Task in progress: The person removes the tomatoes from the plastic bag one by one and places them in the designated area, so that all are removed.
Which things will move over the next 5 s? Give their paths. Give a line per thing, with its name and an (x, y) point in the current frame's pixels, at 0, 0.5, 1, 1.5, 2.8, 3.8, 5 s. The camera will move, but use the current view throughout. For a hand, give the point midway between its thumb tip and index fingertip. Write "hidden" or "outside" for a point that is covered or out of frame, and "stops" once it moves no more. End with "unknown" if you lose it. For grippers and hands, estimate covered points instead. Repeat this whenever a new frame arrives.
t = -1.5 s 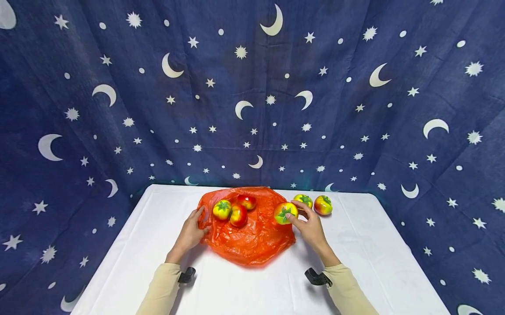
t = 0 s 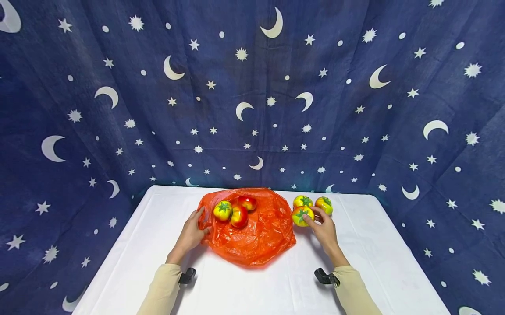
right hand: (309, 212) (312, 214) (312, 216) (311, 215) (317, 208) (295, 207) (262, 208)

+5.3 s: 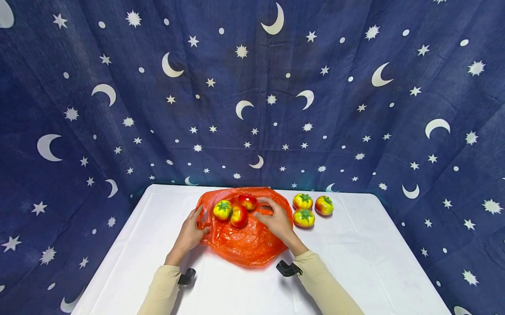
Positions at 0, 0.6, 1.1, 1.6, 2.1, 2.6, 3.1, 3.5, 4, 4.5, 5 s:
yellow-red tomato with green stem: (238, 216) (238, 216) (239, 215) (239, 215) (238, 221) (239, 222) (241, 221) (242, 220) (244, 216) (253, 214) (262, 213)
right hand: (257, 208) (242, 210) (236, 213) (234, 215) (233, 222) (234, 223) (235, 220) (237, 219) (239, 214) (249, 212) (258, 211)

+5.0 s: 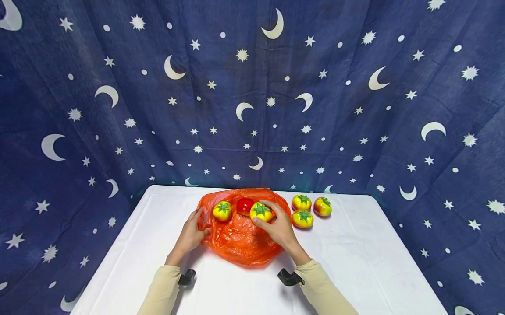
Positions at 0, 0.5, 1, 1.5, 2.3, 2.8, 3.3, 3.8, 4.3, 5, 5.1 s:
yellow-red tomato with green stem: (261, 214) (266, 214) (275, 215) (287, 214) (302, 213) (313, 213) (319, 214) (323, 216) (325, 218) stops
right hand: (258, 211) (263, 213) (272, 213) (285, 213) (301, 212) (312, 211) (318, 212) (324, 214) (327, 216) stops

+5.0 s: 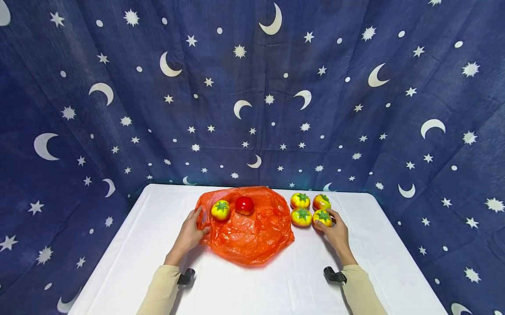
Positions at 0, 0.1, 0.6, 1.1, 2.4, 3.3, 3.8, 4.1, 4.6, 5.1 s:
right hand: (325, 217) (325, 217) (326, 215) (323, 207) (286, 207) (253, 211) (239, 206) (232, 205) (226, 205) (221, 206)

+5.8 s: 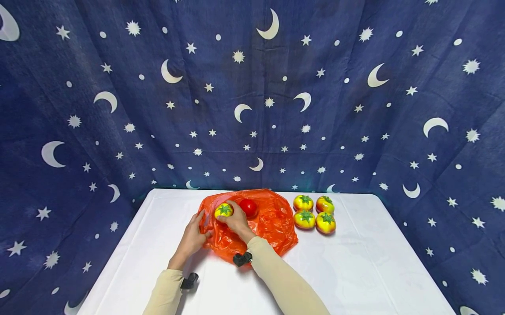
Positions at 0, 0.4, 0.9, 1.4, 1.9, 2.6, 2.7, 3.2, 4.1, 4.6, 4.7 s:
yellow-red tomato with green stem: (224, 213) (224, 213) (223, 211) (222, 212) (224, 215) (236, 221) (238, 221) (251, 218) (272, 223) (283, 226) (286, 226)
right hand: (223, 210) (223, 211) (222, 209) (220, 210) (222, 212) (236, 218) (239, 219) (252, 217) (273, 221) (286, 224) (289, 224)

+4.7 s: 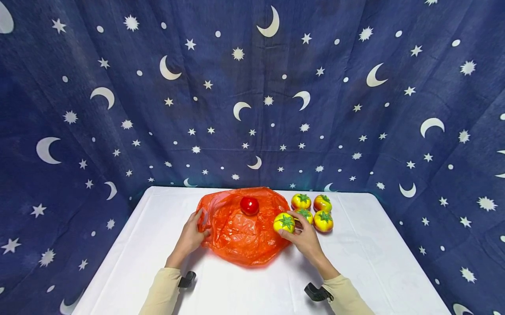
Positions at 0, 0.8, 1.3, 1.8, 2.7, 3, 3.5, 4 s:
yellow-red tomato with green stem: (284, 224) (299, 231) (302, 234) (303, 236) stops
right hand: (287, 222) (301, 228) (304, 233) (306, 234) (306, 226) (301, 221) (290, 217) (274, 210)

